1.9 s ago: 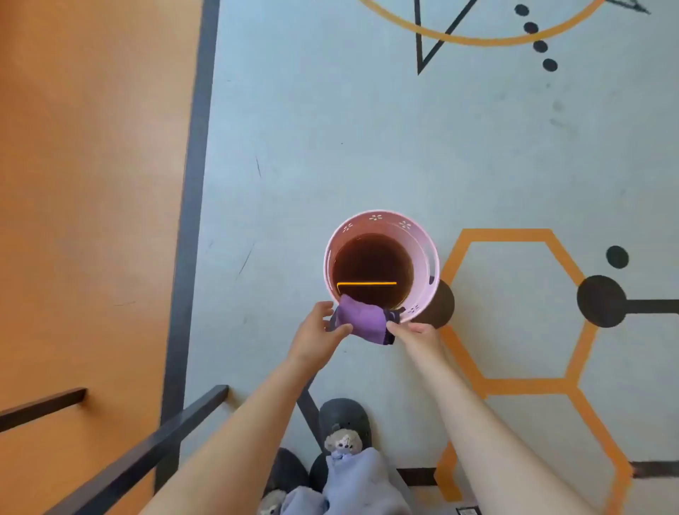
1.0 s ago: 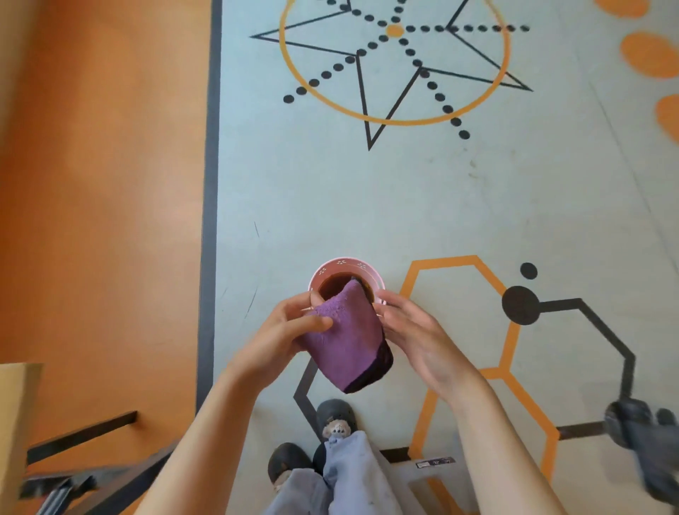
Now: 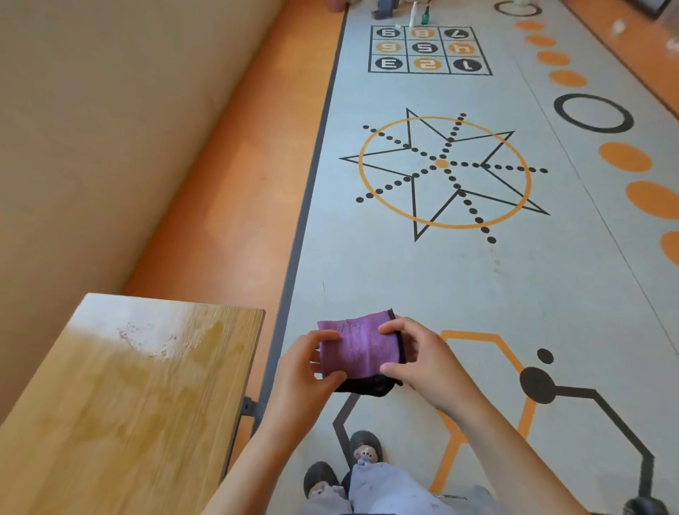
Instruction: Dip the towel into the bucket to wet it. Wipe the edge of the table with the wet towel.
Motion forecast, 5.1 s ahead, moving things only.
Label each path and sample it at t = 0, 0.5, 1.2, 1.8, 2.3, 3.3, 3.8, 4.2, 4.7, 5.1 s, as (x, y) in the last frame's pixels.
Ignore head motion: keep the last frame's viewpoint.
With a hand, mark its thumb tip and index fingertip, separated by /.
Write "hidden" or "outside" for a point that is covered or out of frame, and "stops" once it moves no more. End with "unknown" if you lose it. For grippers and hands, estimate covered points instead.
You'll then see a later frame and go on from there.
purple and black towel: (360, 350) (349, 343) (269, 356) outside outside hidden hidden hidden hidden hidden
left hand: (341, 375)/(343, 338) (331, 340)/(334, 341) (267, 348)/(263, 349) (127, 514)/(105, 501) outside unknown
right hand: (380, 369)/(377, 333) (365, 328)/(371, 336) (274, 372)/(272, 343) (211, 448)/(198, 445) outside unknown

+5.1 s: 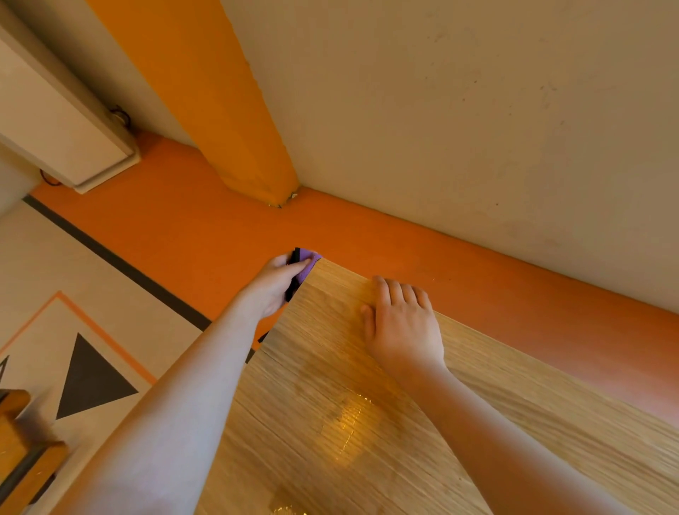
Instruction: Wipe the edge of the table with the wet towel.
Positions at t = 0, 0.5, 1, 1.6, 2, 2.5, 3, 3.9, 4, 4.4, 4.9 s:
purple and black towel: (302, 268) (298, 268) (260, 321) (220, 379) (181, 440) (173, 453) outside outside outside outside outside
left hand: (312, 260)/(321, 257) (308, 264)/(311, 253) (274, 315)/(280, 305) (235, 373)/(239, 359) (195, 433)/(203, 416) (187, 447)/(197, 428) outside outside outside outside outside

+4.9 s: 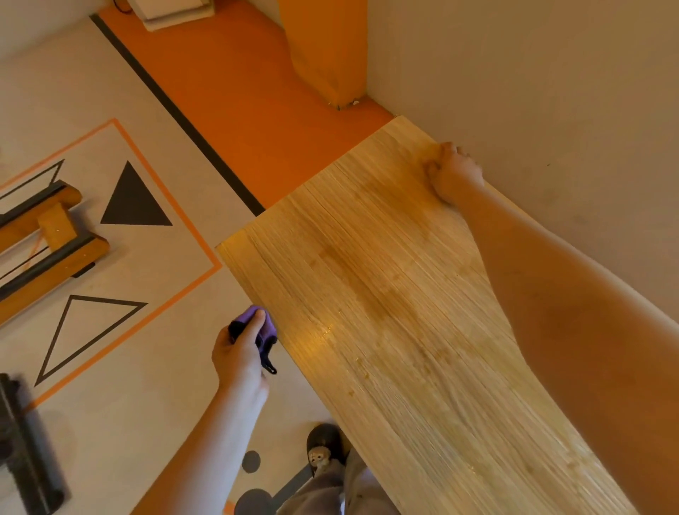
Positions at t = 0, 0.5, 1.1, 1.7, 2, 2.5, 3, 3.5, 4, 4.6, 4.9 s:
purple and black towel: (256, 331) (290, 384) (316, 419) (352, 468) outside outside outside outside outside outside outside
left hand: (263, 314)/(256, 313) (298, 364)/(289, 374) (322, 402)/(313, 407) (358, 453)/(348, 447) (395, 509)/(384, 504) outside outside outside outside/(448, 502) outside/(444, 500) outside/(443, 499)
right hand: (429, 158)/(449, 146) (410, 236)/(418, 197) (384, 476)/(372, 437) (409, 490)/(395, 452) outside/(436, 485) outside outside outside outside outside outside

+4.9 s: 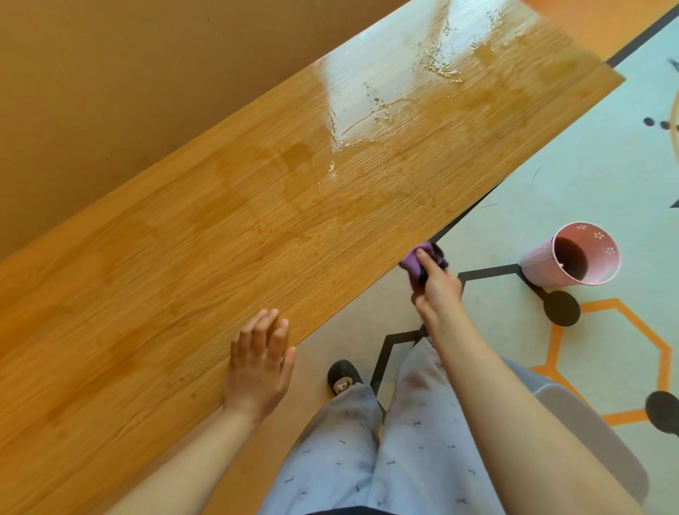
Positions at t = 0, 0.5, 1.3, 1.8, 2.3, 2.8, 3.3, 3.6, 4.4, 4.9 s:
purple and black towel: (423, 263) (432, 256) (506, 194) (539, 167) (581, 134) (608, 111) (625, 96) (628, 94) (628, 67) (577, 29)
left hand: (293, 341)/(282, 322) (404, 248)/(400, 230) (406, 250)/(400, 227) (487, 172)/(471, 164) (484, 167)/(470, 162) (487, 164)/(471, 162) (488, 164)/(472, 163) (493, 162)/(471, 164) outside outside
right hand: (413, 253)/(420, 251) (423, 247)/(430, 244) (493, 188)/(501, 185) (530, 159)/(538, 158) (572, 124)/(576, 124) (598, 103)/(607, 101) (614, 89)/(624, 85) (622, 86)/(623, 84) (628, 67)/(626, 67) (572, 29)/(566, 31)

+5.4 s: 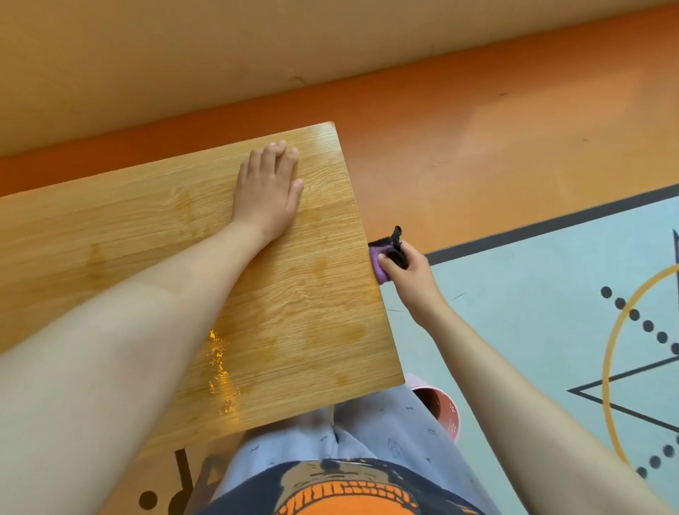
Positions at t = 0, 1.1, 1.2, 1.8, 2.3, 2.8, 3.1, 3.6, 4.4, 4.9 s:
purple and black towel: (387, 258) (347, 121) (346, 114) (289, 115) (323, 110) (233, 124) (231, 125) (221, 132) (198, 137) (204, 134)
left hand: (298, 180)/(289, 152) (299, 182)/(289, 161) (299, 179)/(292, 153) (252, 156)/(228, 147) (252, 154)/(229, 146) (232, 135)/(200, 100) (234, 133)/(238, 122) (234, 140)/(222, 135) (209, 143)/(211, 144) (215, 139)/(217, 139)
right hand: (380, 257)/(374, 251) (341, 121)/(334, 116) (341, 112)/(339, 106) (282, 121)/(284, 124) (320, 115)/(325, 118) (229, 138)/(232, 128) (255, 114)/(250, 108) (254, 111)/(283, 138) (256, 109)/(283, 138) (239, 127)/(284, 144)

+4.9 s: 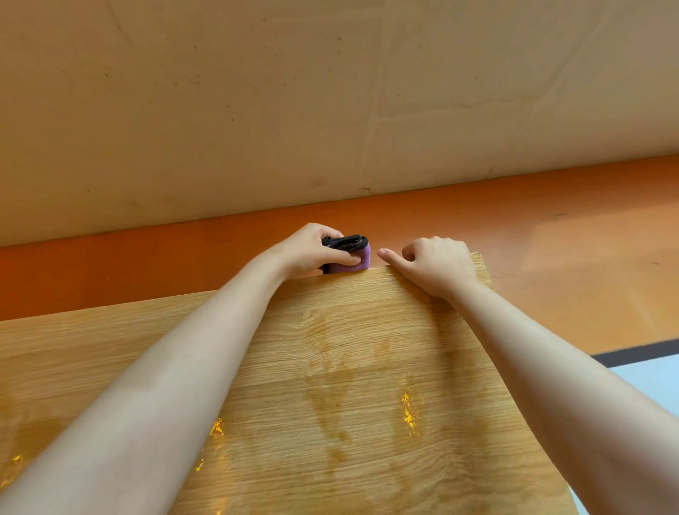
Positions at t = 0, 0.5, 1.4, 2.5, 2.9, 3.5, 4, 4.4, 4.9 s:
purple and black towel: (347, 254) (320, 258) (211, 275) (178, 278) (167, 278) (126, 286) (113, 287) (87, 290) outside
left hand: (360, 261)/(357, 260) (329, 270)/(329, 266) (223, 285)/(226, 281) (186, 287)/(181, 291) (179, 283)/(176, 288) (131, 292)/(140, 295) (119, 298)/(130, 295) (96, 299)/(108, 298) (3, 312)/(8, 313)
right hand: (381, 249)/(422, 268) (383, 245)/(420, 268) (390, 243)/(420, 270) (218, 262)/(242, 288) (218, 263)/(243, 285) (229, 263)/(245, 287) stops

